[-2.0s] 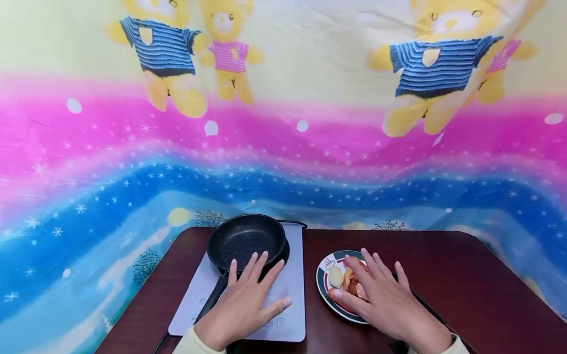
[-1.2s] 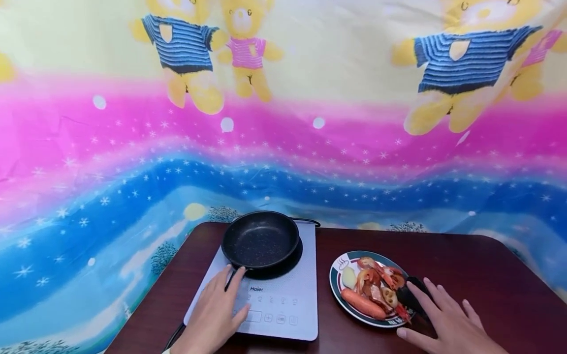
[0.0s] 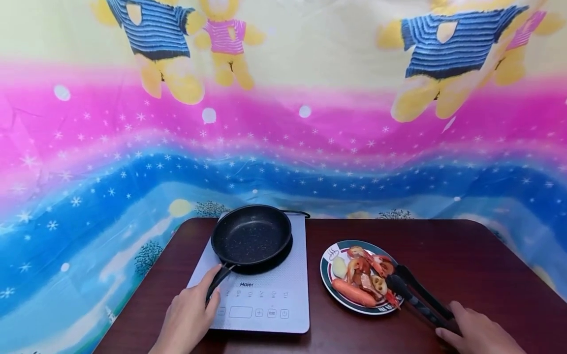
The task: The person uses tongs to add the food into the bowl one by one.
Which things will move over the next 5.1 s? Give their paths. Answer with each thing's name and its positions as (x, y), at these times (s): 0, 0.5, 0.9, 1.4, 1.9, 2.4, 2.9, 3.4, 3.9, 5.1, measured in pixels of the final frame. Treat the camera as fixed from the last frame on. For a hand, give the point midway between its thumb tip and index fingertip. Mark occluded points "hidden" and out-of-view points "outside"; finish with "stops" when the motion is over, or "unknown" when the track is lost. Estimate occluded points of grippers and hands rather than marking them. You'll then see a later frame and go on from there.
black tongs: (422, 297) (427, 274) (404, 289) (388, 300) (388, 296) (387, 300) (380, 304) (374, 305) (373, 309) (348, 284)
sausage: (353, 293) (353, 293) (353, 293) (353, 293) (353, 293) (353, 293) (353, 293) (353, 289) (352, 288) (332, 260)
right hand: (447, 333) (433, 298) (415, 310) (405, 322) (404, 320) (400, 321) (397, 323) (396, 334) (396, 335) (381, 304)

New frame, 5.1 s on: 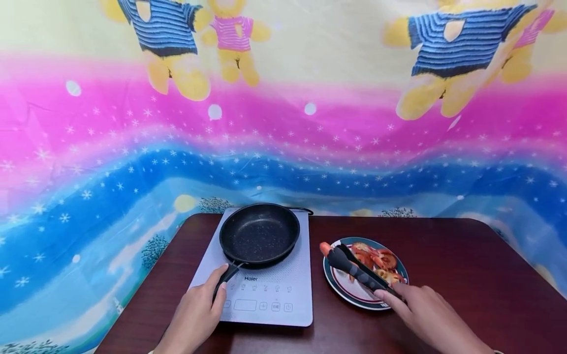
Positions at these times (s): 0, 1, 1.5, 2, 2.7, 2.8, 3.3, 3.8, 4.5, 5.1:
black tongs: (362, 272) (296, 234) (290, 233) (289, 234) (315, 231) (328, 233) (371, 241) (383, 255) (388, 271) (386, 280)
sausage: (337, 256) (278, 226) (273, 227) (274, 229) (267, 241) stops
right hand: (383, 299) (315, 255) (309, 254) (309, 252) (337, 256) (351, 259) (395, 267) (409, 274) (407, 281) (405, 291)

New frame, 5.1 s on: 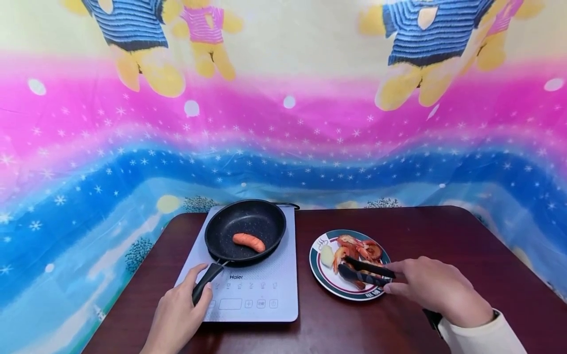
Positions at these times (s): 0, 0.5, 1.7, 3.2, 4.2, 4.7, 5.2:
black tongs: (369, 272) (368, 274) (297, 223) (272, 228) (307, 223) (346, 242) (367, 249)
brown chicken wing piece: (354, 276) (354, 278) (276, 223) (259, 232) (263, 227) stops
right hand: (387, 282) (386, 284) (310, 232) (284, 236) (320, 233) (360, 248) (389, 259)

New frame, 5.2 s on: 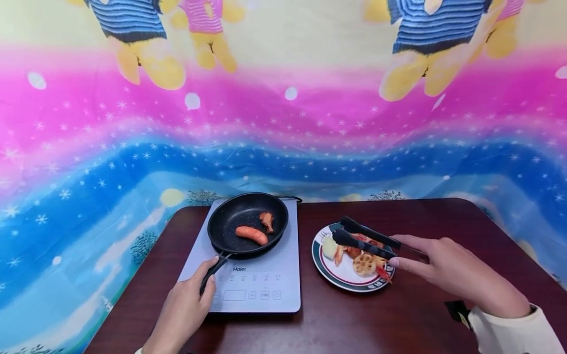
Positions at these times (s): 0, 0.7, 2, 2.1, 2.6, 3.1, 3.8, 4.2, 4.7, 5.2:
black tongs: (370, 242) (393, 259) (369, 270) (367, 269) (359, 268) (359, 266) (359, 262) (352, 251) (329, 237) (276, 223)
lotus root slice: (364, 265) (364, 265) (342, 265) (340, 263) (334, 258) (332, 258) (332, 257) (323, 244) (300, 228) (249, 219)
right hand: (393, 252) (417, 269) (390, 278) (387, 277) (379, 276) (379, 276) (382, 272) (375, 261) (350, 247) (296, 230)

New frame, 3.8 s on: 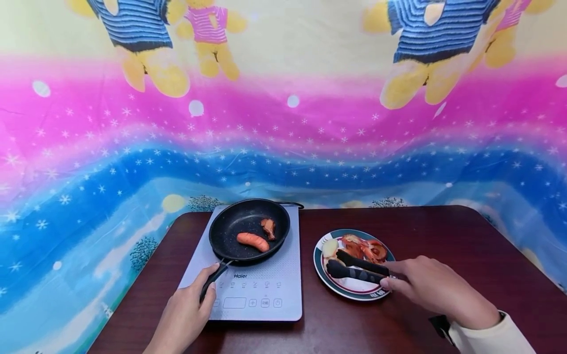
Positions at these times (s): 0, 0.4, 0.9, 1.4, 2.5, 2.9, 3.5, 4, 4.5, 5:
black tongs: (361, 268) (354, 258) (331, 243) (278, 228) (267, 226) (272, 222) (329, 225) (350, 230) (376, 238) (379, 242)
lotus root slice: (334, 264) (325, 250) (302, 234) (251, 224) (254, 223) (250, 227) stops
right hand: (385, 279) (377, 268) (352, 253) (298, 235) (282, 233) (291, 229) (347, 235) (369, 239) (397, 250) (401, 254)

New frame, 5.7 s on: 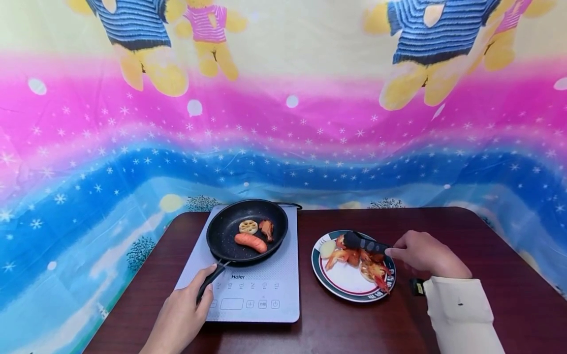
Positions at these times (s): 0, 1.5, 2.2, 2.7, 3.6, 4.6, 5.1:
black tongs: (371, 245) (366, 229) (333, 223) (307, 233) (301, 237) (315, 225) (331, 230)
shrimp: (345, 241) (333, 227) (298, 219) (274, 231) (270, 239) stops
right hand: (395, 261) (386, 245) (353, 239) (327, 253) (319, 253) (335, 240) (351, 243)

